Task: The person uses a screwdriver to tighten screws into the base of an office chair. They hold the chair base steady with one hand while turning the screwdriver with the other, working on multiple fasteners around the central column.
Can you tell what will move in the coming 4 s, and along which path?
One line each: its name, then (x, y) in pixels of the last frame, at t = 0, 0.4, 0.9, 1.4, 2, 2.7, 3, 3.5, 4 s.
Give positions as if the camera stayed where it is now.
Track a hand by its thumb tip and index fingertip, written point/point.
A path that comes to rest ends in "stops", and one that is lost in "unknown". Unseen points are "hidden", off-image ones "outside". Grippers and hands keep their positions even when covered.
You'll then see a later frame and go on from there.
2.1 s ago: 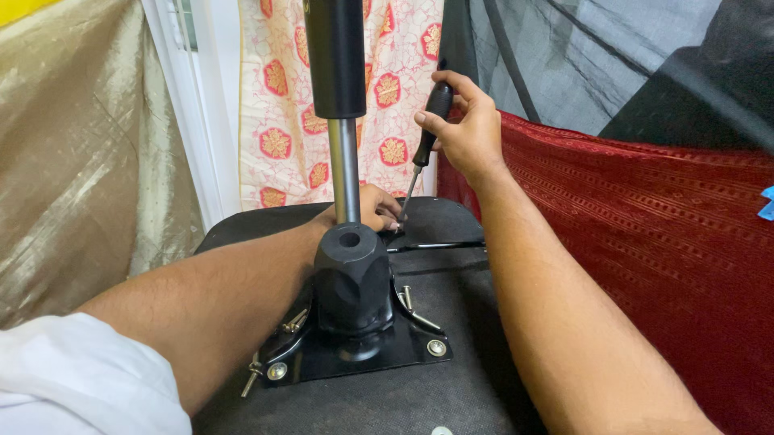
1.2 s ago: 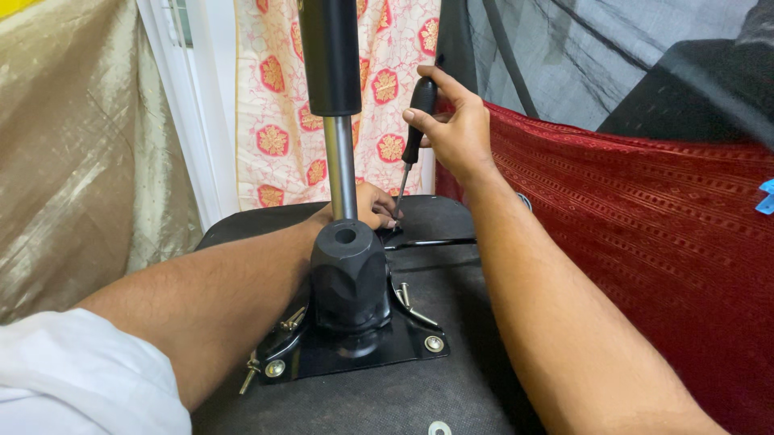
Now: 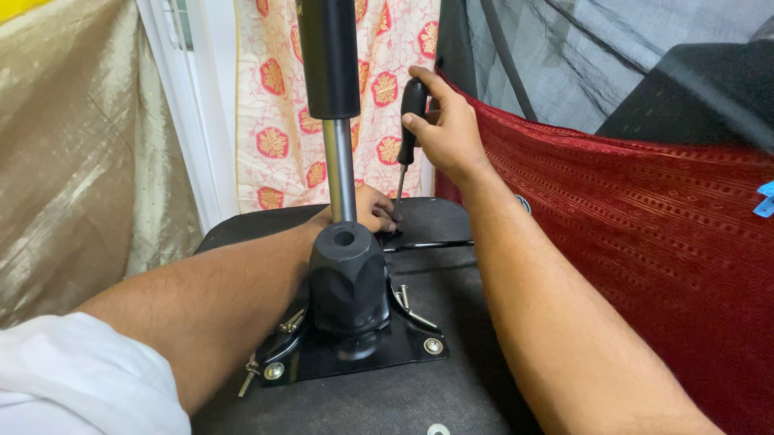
right hand: (404, 119)/(411, 66) (404, 123)/(416, 77) (397, 123)/(408, 75) (394, 120)/(404, 77) (398, 111)/(396, 65) (402, 110)/(401, 70) (400, 108)/(398, 63) (397, 114)/(394, 65) (394, 115)/(389, 62)

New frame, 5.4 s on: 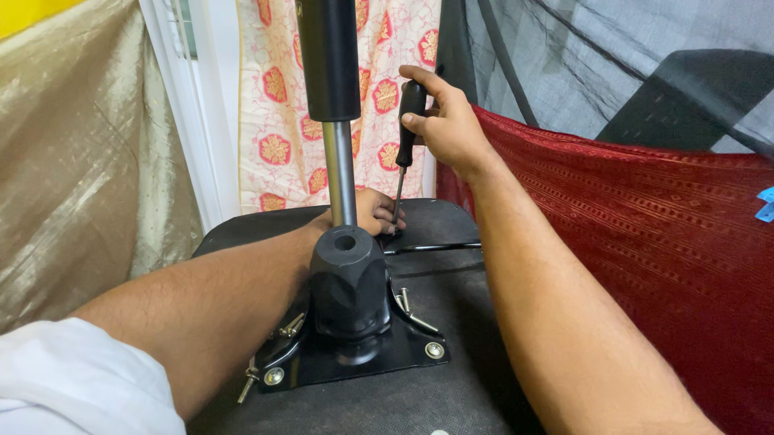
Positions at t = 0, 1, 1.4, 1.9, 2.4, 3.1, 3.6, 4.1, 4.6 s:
black-handled screwdriver: (406, 149) (421, 151) (430, 146) (432, 151) (418, 163) (438, 140) (449, 149) (451, 170) (446, 188)
short silver screw: (394, 230) (398, 230) (392, 220) hidden hidden (289, 293) stops
left hand: (387, 231)/(402, 217) (389, 231)/(402, 218) (388, 221)/(396, 210) (329, 231)/(331, 234) (289, 304)/(299, 298) (333, 190)/(355, 177) (352, 196)/(361, 195) (362, 204)/(361, 201) (362, 207)/(363, 204)
right hand: (400, 118)/(397, 69) (410, 120)/(424, 78) (430, 111)/(448, 74) (433, 107)/(446, 75) (410, 118)/(420, 87) (441, 87)/(449, 80) (461, 99)/(470, 90) (487, 112)/(475, 128) (483, 145)/(475, 155)

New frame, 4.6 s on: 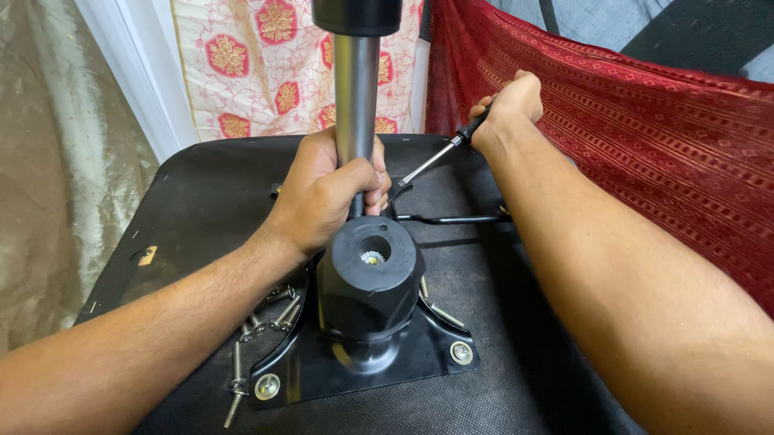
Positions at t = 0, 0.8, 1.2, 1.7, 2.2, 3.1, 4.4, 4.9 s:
black-handled screwdriver: (467, 130) (447, 98) (464, 141) (461, 126) (440, 111) (422, 98) (444, 110) (421, 82)
right hand: (522, 73)/(510, 88) (486, 1)/(476, 22) (514, 99)/(506, 98) (511, 61)/(503, 72) (476, 24)/(469, 41) outside/(428, 16) (479, 17)/(469, 43) outside

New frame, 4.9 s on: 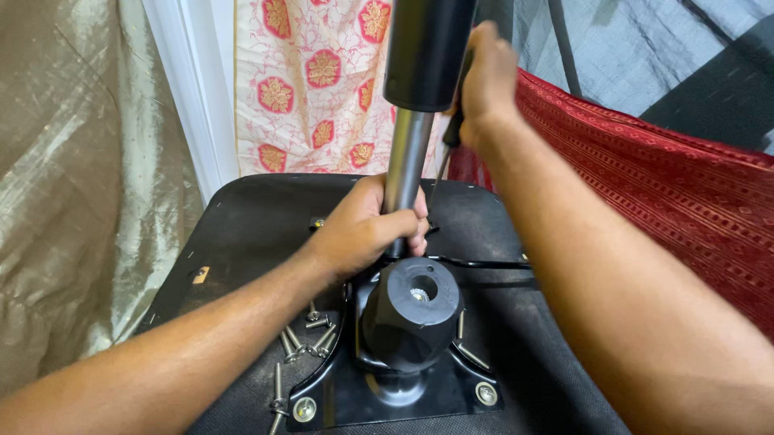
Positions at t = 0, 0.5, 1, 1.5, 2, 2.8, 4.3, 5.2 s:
black-handled screwdriver: (453, 130) (476, 141) (460, 140) (455, 159) (456, 168) (445, 144) (465, 149) (470, 150)
short silver screw: (312, 311) (312, 311) (312, 311) (312, 311) (312, 311) (312, 311) hidden (427, 219)
left hand: (423, 220)/(424, 214) (411, 253)/(413, 221) (408, 255)/(419, 242) (404, 257)/(418, 245) (410, 261)/(421, 247) (411, 267)/(422, 256) (366, 197)/(372, 193) (425, 219)/(431, 213)
right hand: (479, 24)/(460, 51) (503, 54)/(494, 75) (485, 63)/(478, 81) (471, 95)/(468, 111) (465, 115)/(465, 128) (440, 52)/(430, 78) (472, 56)/(469, 73) (475, 75)/(480, 85)

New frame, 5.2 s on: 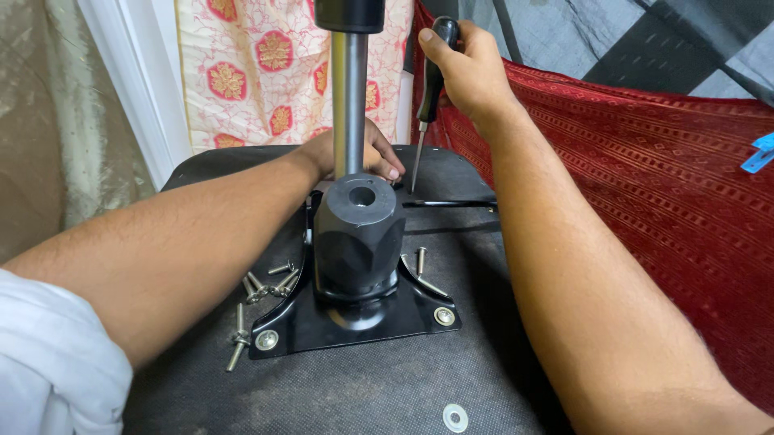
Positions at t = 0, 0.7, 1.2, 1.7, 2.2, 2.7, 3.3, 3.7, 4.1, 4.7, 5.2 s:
black-handled screwdriver: (428, 106) (434, 91) (427, 91) stops
right hand: (424, 34)/(432, 46) (427, 25)/(463, 20) (420, 26)/(452, 14) (424, 26)/(440, 9) (422, 27)/(437, 1) (423, 29)/(437, 5) (428, 29)/(437, 6) (427, 29)/(428, 3) (408, 31)/outside (422, 37)/(435, 3) (432, 41)/outside

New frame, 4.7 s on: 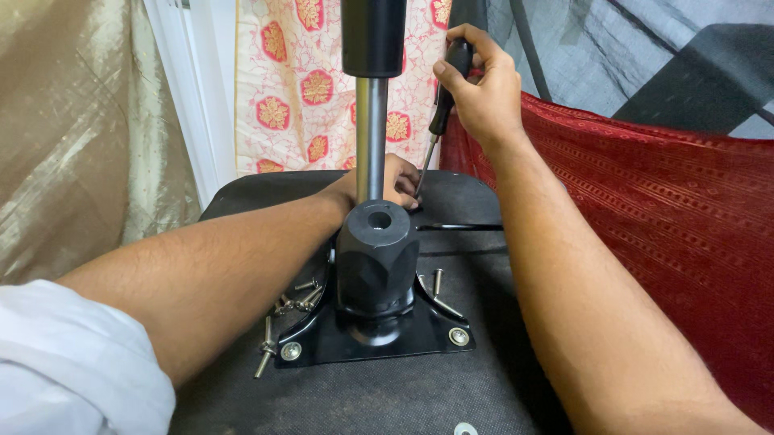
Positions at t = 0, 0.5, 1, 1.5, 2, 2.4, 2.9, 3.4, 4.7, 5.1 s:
right hand: (440, 72)/(452, 41) (448, 75)/(455, 29) (441, 80)/(445, 29) (443, 85)/(455, 38) (453, 81)/(461, 28) (433, 87)/(442, 38) (448, 92)/(451, 32) (433, 94)/(456, 44) (431, 93)/(441, 30) (434, 93)/(451, 37)

